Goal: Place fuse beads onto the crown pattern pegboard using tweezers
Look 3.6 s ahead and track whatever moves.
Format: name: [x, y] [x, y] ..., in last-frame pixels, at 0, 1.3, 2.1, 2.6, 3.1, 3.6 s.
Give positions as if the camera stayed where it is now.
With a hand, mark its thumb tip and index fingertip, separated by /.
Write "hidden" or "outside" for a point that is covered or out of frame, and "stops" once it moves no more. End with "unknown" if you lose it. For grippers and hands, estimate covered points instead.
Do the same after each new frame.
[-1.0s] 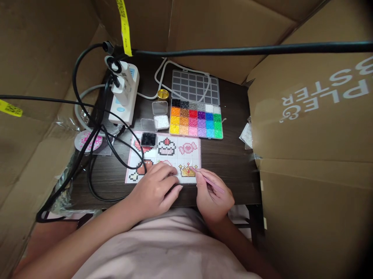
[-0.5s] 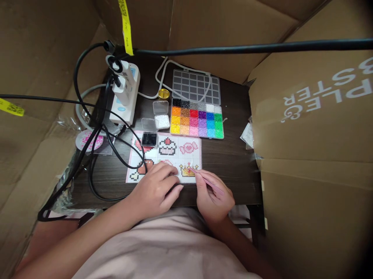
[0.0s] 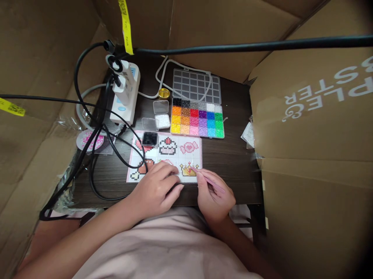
pink tweezers: [206, 179] [206, 158] [206, 166] [206, 167] [213, 129] [217, 135]
right hand: [199, 175]/[196, 173] [204, 155]/[202, 154] [198, 167]/[196, 169] [198, 166]/[197, 169] [203, 124]/[199, 128] [208, 131]/[205, 135]

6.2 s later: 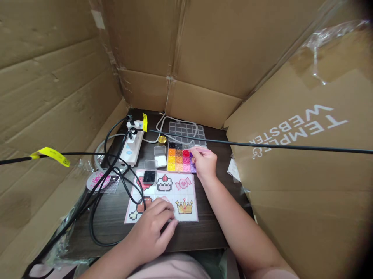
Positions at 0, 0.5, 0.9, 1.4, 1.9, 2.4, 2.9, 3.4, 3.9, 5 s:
pink tweezers: [203, 155] [196, 153] [205, 156] [199, 199] [198, 200] [195, 197] stops

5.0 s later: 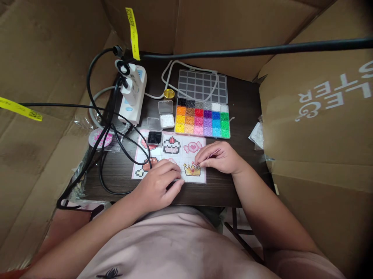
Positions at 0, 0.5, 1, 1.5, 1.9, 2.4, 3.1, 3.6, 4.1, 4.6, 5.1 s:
pink tweezers: [204, 160] [206, 158] [214, 113] [212, 117] [223, 117] [208, 165] [208, 163] [218, 136] [209, 116] [208, 159] [207, 164]
right hand: [198, 165]/[197, 165] [199, 163]/[200, 163] [202, 112]/[200, 115] [204, 111]/[203, 117] [215, 112]/[213, 117] [200, 167]/[199, 168] [199, 166]/[200, 168] [214, 133]/[211, 136] [200, 113]/[199, 115] [201, 161]/[199, 161] [199, 169]/[198, 168]

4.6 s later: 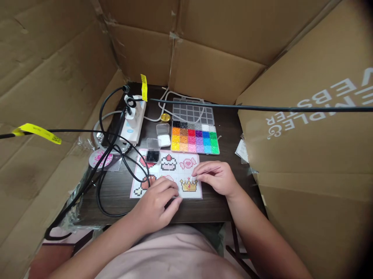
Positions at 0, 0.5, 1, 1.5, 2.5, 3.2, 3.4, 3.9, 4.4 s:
pink tweezers: [202, 174] [202, 178] [202, 178] [201, 177] [203, 173] [209, 146] [207, 159] [201, 177] [201, 178]
right hand: [196, 176]/[195, 176] [195, 183]/[194, 183] [195, 184]/[195, 183] [195, 183]/[194, 183] [197, 178]/[197, 176] [199, 143]/[199, 143] [199, 160]/[198, 159] [194, 181]/[194, 182] [194, 182]/[194, 183]

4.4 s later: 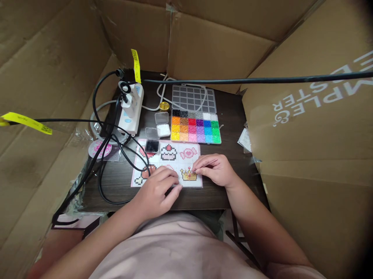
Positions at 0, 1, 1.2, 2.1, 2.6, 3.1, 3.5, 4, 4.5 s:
pink tweezers: [202, 167] [200, 167] [200, 167] [214, 133] [214, 145] [206, 173] [203, 170] stops
right hand: [194, 171]/[195, 172] [193, 169]/[194, 170] [193, 170]/[193, 171] [203, 131]/[202, 133] [206, 144]/[204, 143] [199, 174]/[199, 175] stops

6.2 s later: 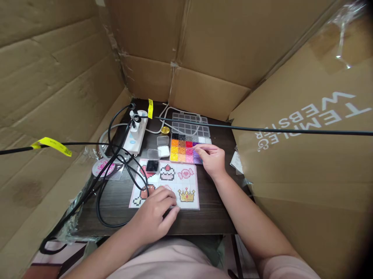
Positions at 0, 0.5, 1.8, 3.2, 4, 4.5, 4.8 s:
pink tweezers: [202, 148] [198, 154] [198, 154] [199, 154] [196, 157] stops
right hand: [195, 147]/[194, 148] [191, 151]/[189, 153] [193, 151]/[191, 152] [192, 154]/[191, 154] [188, 156]/[188, 158] stops

